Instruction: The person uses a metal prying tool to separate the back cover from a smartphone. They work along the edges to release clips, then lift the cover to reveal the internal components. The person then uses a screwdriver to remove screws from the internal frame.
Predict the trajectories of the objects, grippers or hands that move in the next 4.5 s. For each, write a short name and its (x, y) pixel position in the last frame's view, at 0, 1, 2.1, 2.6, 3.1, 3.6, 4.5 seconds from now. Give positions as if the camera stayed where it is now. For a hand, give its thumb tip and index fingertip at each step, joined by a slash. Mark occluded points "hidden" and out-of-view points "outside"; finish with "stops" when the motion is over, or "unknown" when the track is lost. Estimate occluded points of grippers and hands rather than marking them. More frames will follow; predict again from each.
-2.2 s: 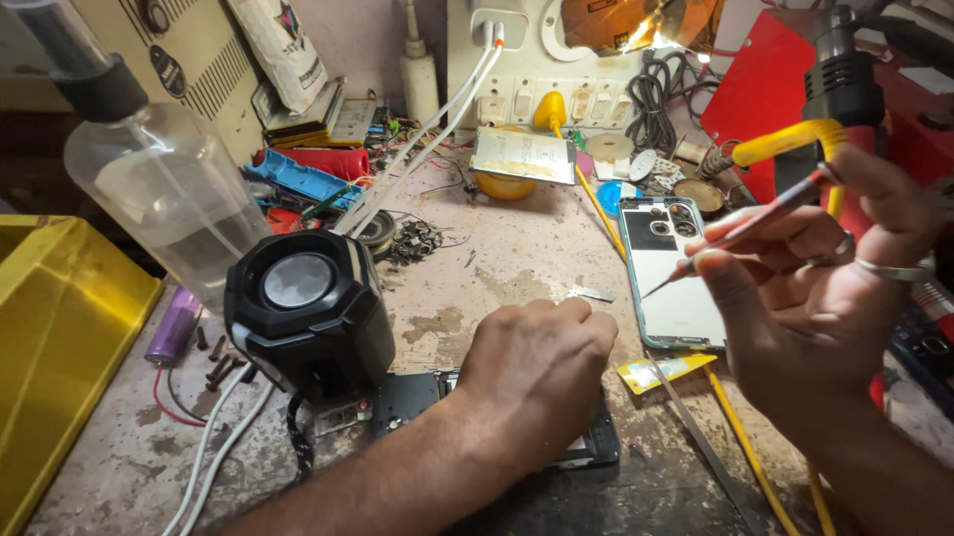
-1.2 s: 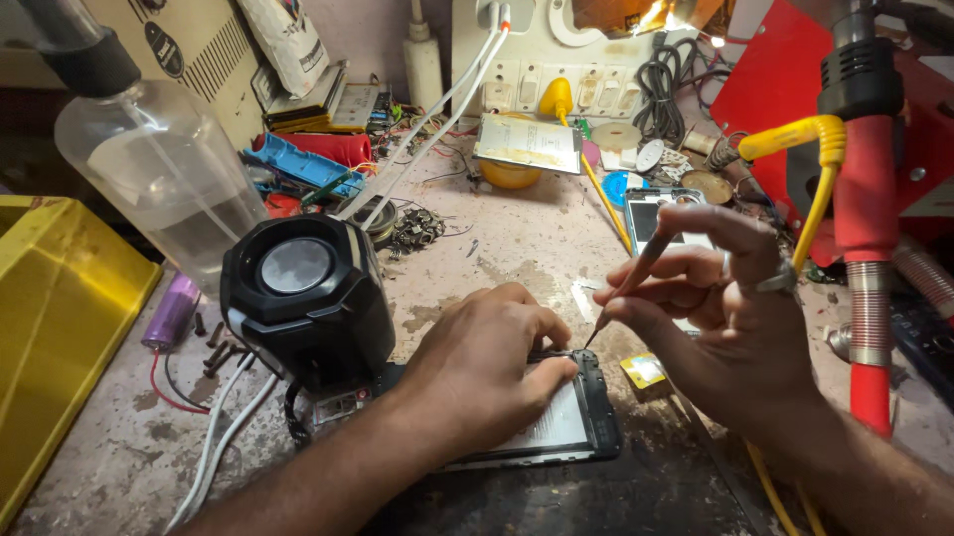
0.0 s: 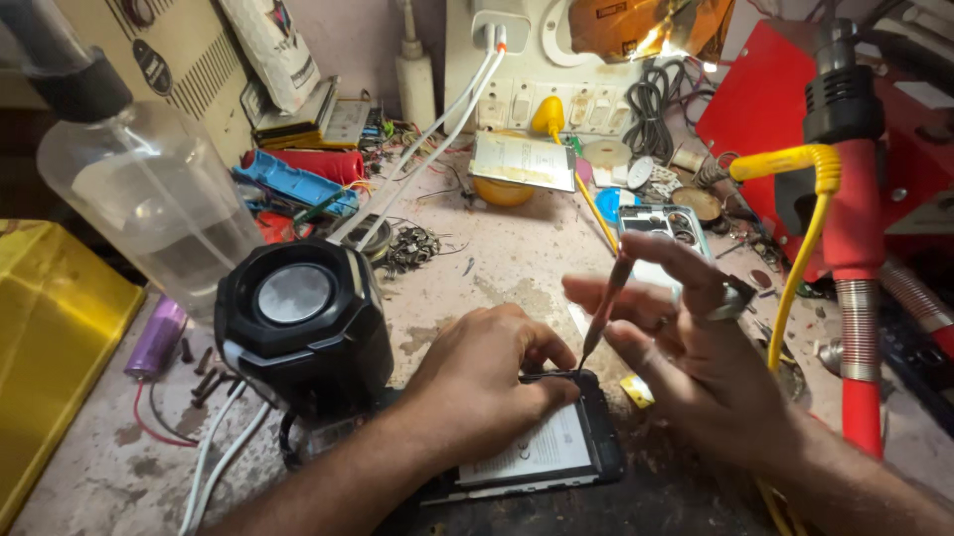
thin orange precision screwdriver: (608, 301) (617, 312) (677, 245) (674, 246) (810, 252) (634, 309) (645, 337)
left hand: (572, 397)/(562, 372) (573, 395)/(568, 372) (567, 354)/(549, 357) (562, 348)/(544, 347) (622, 321)/(628, 310) (578, 492)/(556, 400) (581, 506)/(560, 415)
right hand: (619, 346)/(633, 262) (613, 334)/(638, 259) (659, 269)/(734, 177) (655, 264)/(732, 171) (748, 273)/(937, 235) (621, 349)/(657, 255) (627, 378)/(691, 281)

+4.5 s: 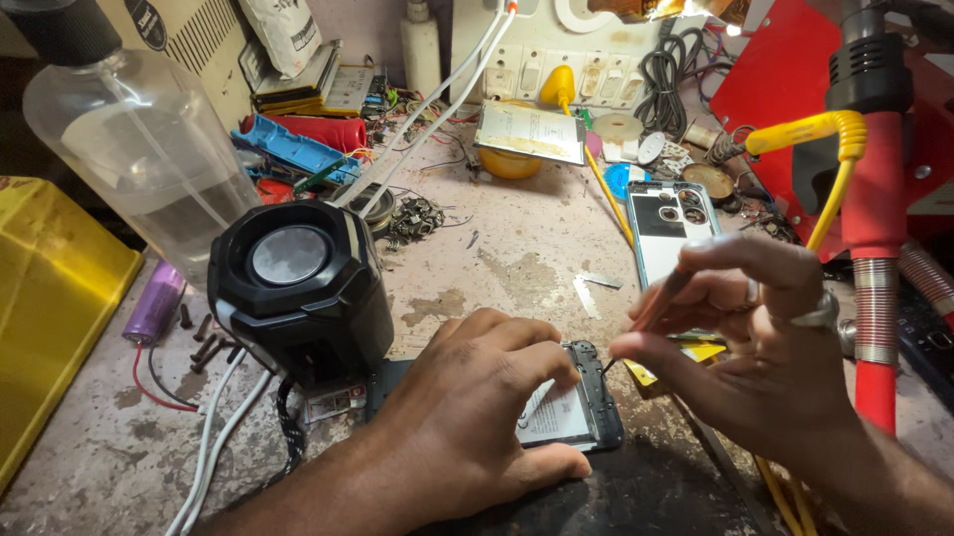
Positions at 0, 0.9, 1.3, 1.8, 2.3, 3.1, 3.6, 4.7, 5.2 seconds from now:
thin orange precision screwdriver: (650, 316) (639, 309) (643, 327) (638, 322) (637, 312) (624, 286) (634, 304) (640, 314) (616, 306)
left hand: (580, 481)/(561, 391) (571, 410)/(573, 358) (563, 397)/(593, 370) (575, 382)/(585, 358) (591, 380)/(581, 364) (581, 360)/(579, 350) (569, 367)/(583, 337) (548, 344)/(576, 292) (552, 339)/(572, 306)
right hand: (629, 356)/(699, 259) (639, 352)/(677, 263) (643, 353)/(684, 283) (628, 349)/(685, 272) (613, 353)/(666, 258) (609, 329)/(650, 235) (619, 348)/(673, 244) (614, 361)/(681, 262) (591, 339)/(651, 243)

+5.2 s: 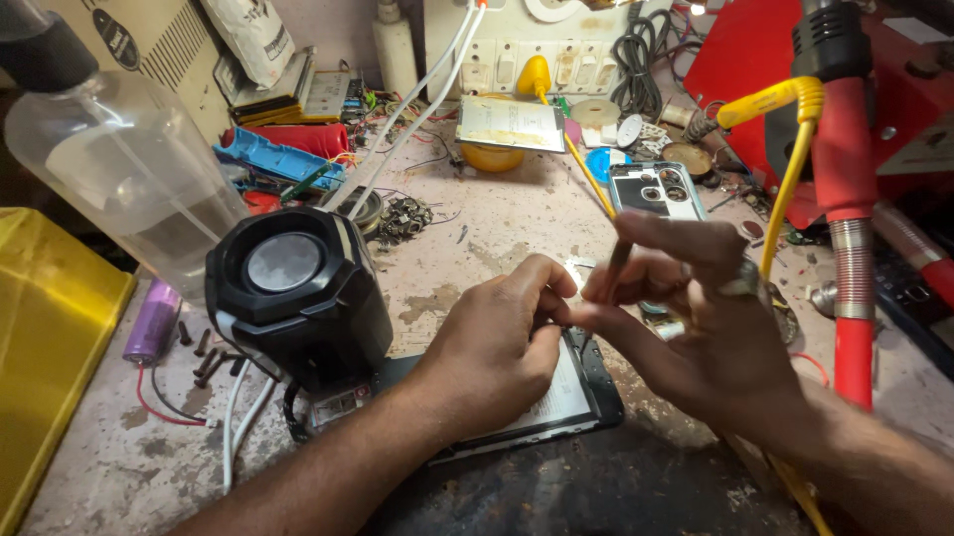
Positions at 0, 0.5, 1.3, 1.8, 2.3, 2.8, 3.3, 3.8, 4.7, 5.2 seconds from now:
thin orange precision screwdriver: (607, 287) (614, 285) (614, 293) (610, 300) (613, 295) (624, 273) (640, 280) (635, 288) (634, 302) (627, 316)
left hand: (548, 326)/(565, 293) (547, 336)/(564, 309) (562, 358)/(575, 348) (570, 359)/(573, 351) (569, 359)/(570, 352) (570, 354)/(580, 343) (584, 450)/(561, 338) (580, 446)/(564, 343) (588, 453)/(578, 346) (592, 452)/(589, 344)
right hand: (586, 322)/(636, 224) (617, 329)/(642, 244) (615, 346)/(652, 251) (609, 357)/(652, 250) (592, 349)/(649, 225) (616, 318)/(668, 211) (626, 323)/(673, 210) (616, 339)/(665, 227) (648, 319)/(668, 239) (656, 345)/(671, 269)

